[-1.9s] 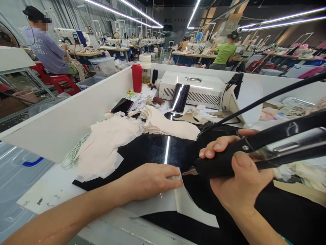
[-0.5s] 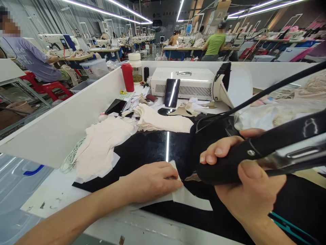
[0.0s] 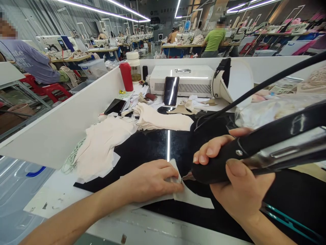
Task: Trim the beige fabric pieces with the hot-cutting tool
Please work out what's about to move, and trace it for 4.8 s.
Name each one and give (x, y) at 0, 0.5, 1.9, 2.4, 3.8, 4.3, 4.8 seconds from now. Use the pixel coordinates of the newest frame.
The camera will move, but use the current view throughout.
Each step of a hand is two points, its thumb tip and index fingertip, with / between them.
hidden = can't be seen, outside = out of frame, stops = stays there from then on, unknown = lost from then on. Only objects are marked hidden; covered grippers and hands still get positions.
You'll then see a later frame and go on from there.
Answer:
black hot-cutting tool: (260, 146) (267, 157) (312, 178) (310, 179) hidden hidden hidden
beige fabric piece: (176, 193) (176, 189) (164, 184) (163, 183) (178, 182) (159, 117) (158, 120)
left hand: (177, 186)/(181, 188) (174, 186)/(181, 189) (183, 203)/(188, 204) (183, 204)/(189, 203) (173, 168)/(170, 174) (150, 104)/(153, 101) (140, 110)/(137, 107)
right hand: (222, 154)/(231, 137) (228, 162)/(238, 143) (247, 180)/(266, 157) (256, 183)/(260, 157) unknown

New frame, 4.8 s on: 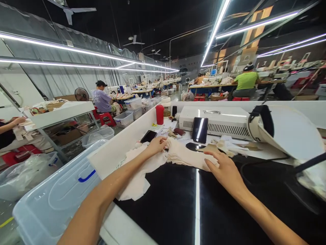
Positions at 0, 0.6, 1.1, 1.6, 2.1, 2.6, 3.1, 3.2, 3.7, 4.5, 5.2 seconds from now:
black hot-cutting tool: (316, 201) (316, 201) (316, 201) (316, 201) (316, 201) (316, 201) (316, 201) (316, 201) (316, 201) outside outside
beige fabric piece: (187, 154) (194, 157) stops
beige fabric piece: hidden (142, 167) (178, 193) (187, 211) (187, 213) (206, 216) (204, 221) (204, 219) (203, 228) (200, 221) (199, 217)
left hand: (170, 142)/(168, 139) (156, 154)/(153, 150) (174, 179)/(169, 176) (209, 201)/(191, 198) (203, 191)/(189, 197) outside/(209, 240) outside outside outside outside outside
right hand: (205, 158)/(201, 155) (195, 183)/(192, 183) (188, 195)/(182, 181) unknown

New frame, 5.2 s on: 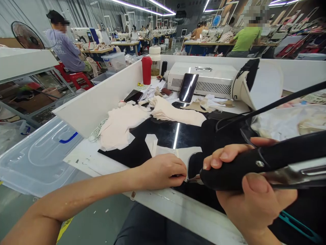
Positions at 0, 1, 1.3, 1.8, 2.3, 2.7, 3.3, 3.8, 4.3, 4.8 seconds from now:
black hot-cutting tool: (267, 165) (250, 165) (248, 165) (247, 165) (250, 165) (252, 165) (254, 164) (255, 162) (254, 161) (256, 155)
left hand: (185, 177)/(185, 182) (185, 170)/(185, 178) (181, 171)/(184, 178) (188, 176)/(183, 177) (184, 172)/(182, 176) (185, 174)/(183, 177) (181, 175)/(183, 180) (180, 176)/(183, 178) (181, 176)/(182, 177) (181, 177)/(182, 176)
right hand: (247, 170)/(247, 143) (240, 168)/(253, 145) (235, 166)/(251, 145) (235, 165)/(252, 145) (235, 165)/(251, 145) (232, 164)/(251, 144) (237, 165)/(251, 144) (239, 167)/(253, 144) (239, 166)/(253, 144) (237, 158)/(252, 139)

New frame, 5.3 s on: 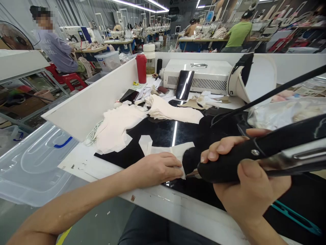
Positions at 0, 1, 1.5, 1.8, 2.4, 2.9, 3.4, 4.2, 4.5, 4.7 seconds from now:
black hot-cutting tool: (264, 154) (320, 141) (310, 127) (309, 123) (308, 122) (306, 123) (319, 131) (325, 134) (319, 133) (317, 130)
beige fabric piece: (169, 152) (171, 169) (164, 168) (164, 167) (162, 167) (164, 167) (163, 167) (170, 173) stops
left hand: (180, 177)/(181, 175) (177, 194)/(177, 193) (193, 167)/(195, 170) (192, 166)/(195, 167) (187, 165)/(192, 167) (192, 167)/(195, 164) (192, 167)/(196, 164) (176, 164)/(186, 167) (178, 165)/(184, 170) (179, 166)/(183, 171)
right hand: (234, 153)/(246, 134) (271, 140)/(284, 126) (256, 131)/(257, 130) (253, 129)/(258, 127) (258, 128)/(260, 124) (255, 127)/(256, 123) (257, 136)/(259, 136) (261, 140)/(269, 126) (258, 139)/(268, 127) (262, 134)/(275, 122)

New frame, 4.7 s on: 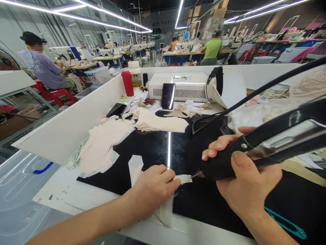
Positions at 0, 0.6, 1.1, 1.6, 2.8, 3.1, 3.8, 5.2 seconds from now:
black hot-cutting tool: (267, 142) (249, 136) (258, 137) (263, 140) (266, 152) (272, 171) (286, 186) (253, 154)
beige fabric piece: (161, 189) (162, 190) (162, 189) (162, 189) (161, 185) (162, 187) (157, 183) (157, 184)
left hand: (170, 180)/(174, 185) (173, 181)/(175, 183) (172, 180)/(175, 184) (170, 180)/(175, 183) (156, 183)/(172, 179) (153, 186)/(168, 188) (156, 188)/(165, 196) (185, 223)/(180, 195)
right hand: (227, 148)/(239, 134) (206, 142)/(216, 132) (218, 145)/(227, 132) (221, 148)/(229, 133) (222, 160)/(233, 143) (231, 175)/(243, 155) (231, 185)/(247, 164) (204, 165)/(212, 145)

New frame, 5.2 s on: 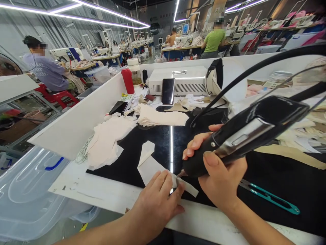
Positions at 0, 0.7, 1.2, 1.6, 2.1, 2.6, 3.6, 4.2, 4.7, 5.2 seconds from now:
black hot-cutting tool: (244, 135) (236, 135) (241, 133) (239, 135) (227, 134) (222, 131) (224, 132) (229, 125) (272, 153) (266, 154)
beige fabric piece: (160, 174) (158, 174) (157, 173) (158, 172) (158, 173) (158, 173) (157, 172) (163, 177) (170, 170) (169, 171)
left hand: (188, 207)/(182, 183) (180, 208)/(179, 183) (179, 206)/(178, 183) (179, 205)/(179, 182) (183, 205)/(180, 183) (185, 208)/(183, 185) (185, 204)/(180, 184) (149, 178)/(163, 177) (162, 169)/(163, 171) (158, 170)/(159, 177)
right hand: (201, 148)/(209, 132) (190, 146)/(206, 138) (204, 149)/(206, 139) (202, 146)/(206, 139) (192, 145)/(200, 139) (182, 142)/(196, 134) (186, 142)/(199, 132) (192, 136)/(201, 129) (222, 164)/(229, 141) (220, 168)/(226, 143)

